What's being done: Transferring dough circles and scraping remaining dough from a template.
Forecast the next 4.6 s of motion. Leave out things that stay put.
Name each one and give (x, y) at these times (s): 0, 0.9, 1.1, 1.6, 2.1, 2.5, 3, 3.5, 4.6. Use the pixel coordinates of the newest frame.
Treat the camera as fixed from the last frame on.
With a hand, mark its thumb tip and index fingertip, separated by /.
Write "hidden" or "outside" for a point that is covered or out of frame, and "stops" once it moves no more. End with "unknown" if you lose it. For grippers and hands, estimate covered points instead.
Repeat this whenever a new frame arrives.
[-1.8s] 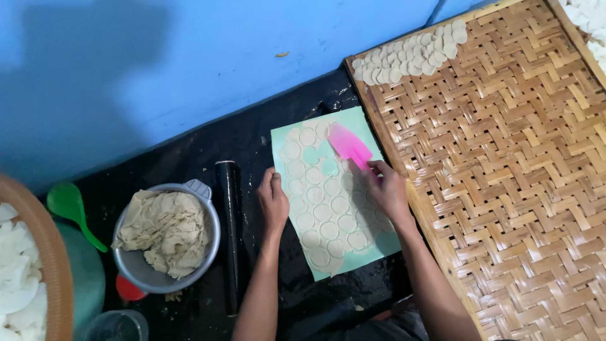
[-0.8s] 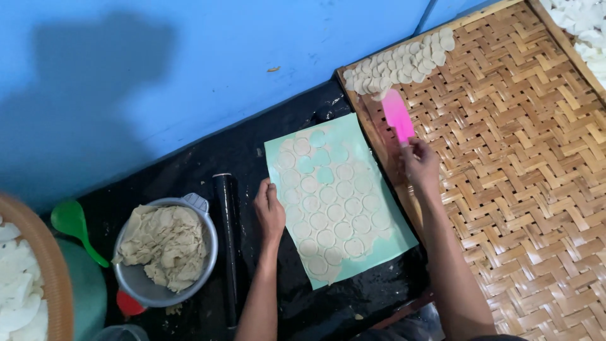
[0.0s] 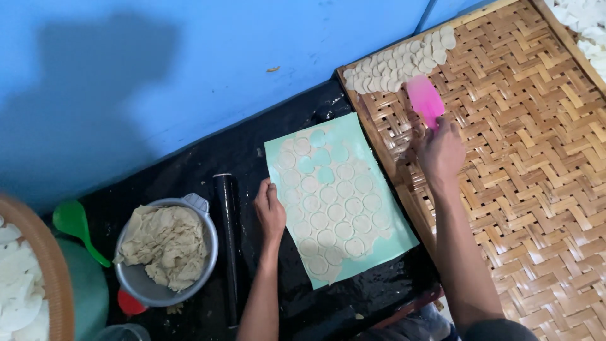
pink spatula: (427, 102) (342, 173) (348, 162) (356, 168) (334, 160) (333, 153) (347, 154) (330, 161) (420, 115)
dough circle: (301, 147) (301, 147) (301, 147) (301, 147) (301, 147) (301, 147) (301, 147) (301, 147) (403, 92)
right hand: (428, 130)/(439, 120) (360, 196)/(364, 185) (363, 190)/(369, 181) (369, 194)/(374, 184) (351, 186)/(354, 175) (352, 177)/(356, 168) (362, 181)/(364, 171) (345, 186)/(350, 178) (421, 142)/(426, 139)

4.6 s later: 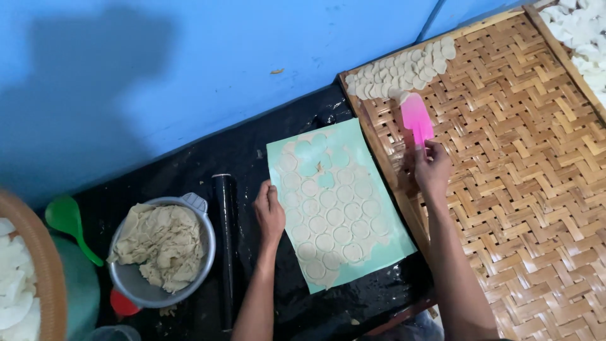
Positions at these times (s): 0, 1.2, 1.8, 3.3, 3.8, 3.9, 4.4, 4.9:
pink spatula: (418, 119) (322, 175) (338, 167) (375, 152) (432, 109) (430, 111) (426, 112) (325, 187)
dough circle: (289, 163) (289, 163) (289, 163) (357, 132) (412, 89) (410, 92) hidden hidden
right hand: (418, 145)/(423, 143) (342, 202)/(345, 191) (353, 196)/(356, 186) (381, 182)/(380, 179) (433, 133)/(440, 131) (432, 133)/(438, 131) (430, 142)/(441, 132) (344, 212)/(348, 201)

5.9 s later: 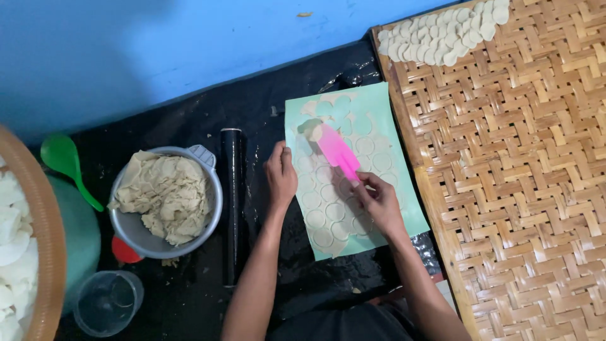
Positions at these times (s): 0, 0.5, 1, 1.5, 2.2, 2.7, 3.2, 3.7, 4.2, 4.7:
pink spatula: (338, 152) (472, 100) (485, 80) (473, 88) (403, 162) (390, 161) (446, 129) (495, 69) (508, 72) (418, 169)
mint green template sheet: (353, 170) (353, 170) (353, 170) (353, 170) (353, 170) (353, 170) (353, 170) (353, 170) (353, 170) (343, 155)
dough circle: (316, 134) (462, 73) (466, 58) hidden hidden hidden hidden hidden hidden hidden
dough circle: (365, 146) (365, 146) (365, 146) (365, 146) (365, 146) (368, 146) (428, 106) (479, 45) hidden hidden
dough circle: hidden (385, 162) (385, 162) (385, 162) (385, 162) (385, 162) (385, 162) (385, 162) (385, 162) (376, 153)
dough circle: hidden hidden hidden hidden hidden hidden (393, 183) (393, 183) (393, 183) (379, 174)
left hand: (286, 147)/(292, 144) (289, 150)/(293, 144) (289, 150)/(294, 143) (289, 148)/(293, 142) (290, 149)/(295, 143) (289, 149)/(294, 144) (291, 151)/(296, 145) (291, 149)/(296, 143) (291, 148)/(296, 142) (283, 124)/(289, 121)
right hand: (356, 184)/(353, 176) (466, 129)/(472, 127) (485, 107)/(494, 104) (473, 124)/(482, 115) (417, 193)/(422, 181) (405, 191)/(409, 183) (449, 163)/(452, 158) (492, 99)/(498, 95) (502, 114)/(514, 98) (429, 202)/(433, 191)

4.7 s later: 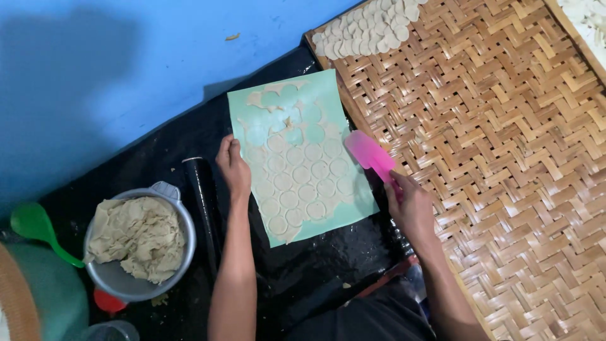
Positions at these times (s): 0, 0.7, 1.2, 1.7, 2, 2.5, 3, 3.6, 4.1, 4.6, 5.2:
pink spatula: (371, 155) (361, 154) (371, 135) (431, 65) (430, 38) (434, 34) (409, 86) (396, 156) (391, 158) (384, 156) (429, 50)
mint green template sheet: (301, 157) (304, 156) (304, 155) (316, 140) (326, 146) (330, 149) (322, 141) stops
dough circle: (332, 148) (338, 143) (351, 116) (414, 45) (412, 20) (411, 19) hidden hidden hidden hidden hidden
dough circle: (339, 168) (341, 165) (342, 163) (359, 155) (364, 152) (367, 155) (361, 145) (361, 149) (360, 147) (358, 142) (409, 30)
dough circle: hidden hidden hidden (367, 175) (371, 171) (373, 174) (370, 163) stops
left hand: (235, 141)/(240, 137) (237, 141)/(242, 134) (238, 140)/(243, 133) (252, 131)/(259, 125) (261, 128)/(267, 124) (264, 130)/(272, 126) (254, 132)/(259, 126) stops
right hand: (388, 184)/(391, 172) (377, 179)/(380, 168) (385, 168)/(379, 163) (436, 96)/(437, 92) (434, 65)/(439, 62) (437, 60)/(445, 54) (420, 120)/(427, 109) (411, 185)/(417, 176) (408, 186)/(413, 176) (406, 184)/(402, 181) (432, 81)/(432, 78)

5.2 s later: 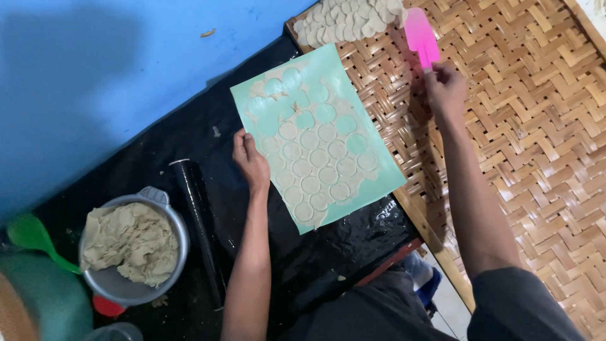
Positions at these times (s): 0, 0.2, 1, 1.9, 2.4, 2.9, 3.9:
pink spatula: (422, 38) (420, 20) (414, 43) (402, 167) (392, 166) (424, 46) (439, 17)
dough circle: (402, 18) (400, 3) hidden hidden hidden hidden hidden
dough circle: (367, 162) (366, 162) (366, 161) (365, 164) (365, 156) (405, 26) hidden
right hand: (427, 70)/(427, 67) (424, 49)/(420, 50) (426, 79)/(430, 69) (425, 193)/(430, 181) (420, 190)/(413, 187) (432, 79)/(431, 78) (445, 37)/(452, 24)

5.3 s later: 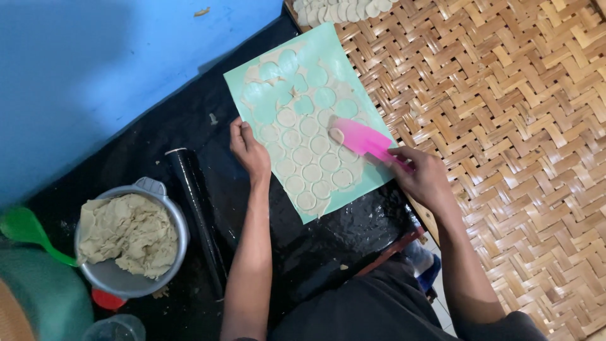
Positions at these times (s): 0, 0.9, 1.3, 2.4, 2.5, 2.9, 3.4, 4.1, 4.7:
pink spatula: (365, 140) outside outside (370, 127) (369, 130) (373, 122) (386, 113) (359, 119) (415, 63)
dough circle: (337, 135) outside outside hidden hidden hidden hidden hidden hidden
dough circle: (326, 118) (329, 117) (328, 117) (330, 117) (330, 117) (331, 113) (330, 112) (332, 110) (393, 42)
right hand: (390, 163)/(392, 152) (445, 18)/(449, 16) (446, 11)/(455, 1) (387, 154)/(394, 144) (387, 156)/(394, 147) (391, 150)/(397, 140) (400, 143)/(407, 134) (378, 145)/(382, 135) (424, 99)/(423, 96)

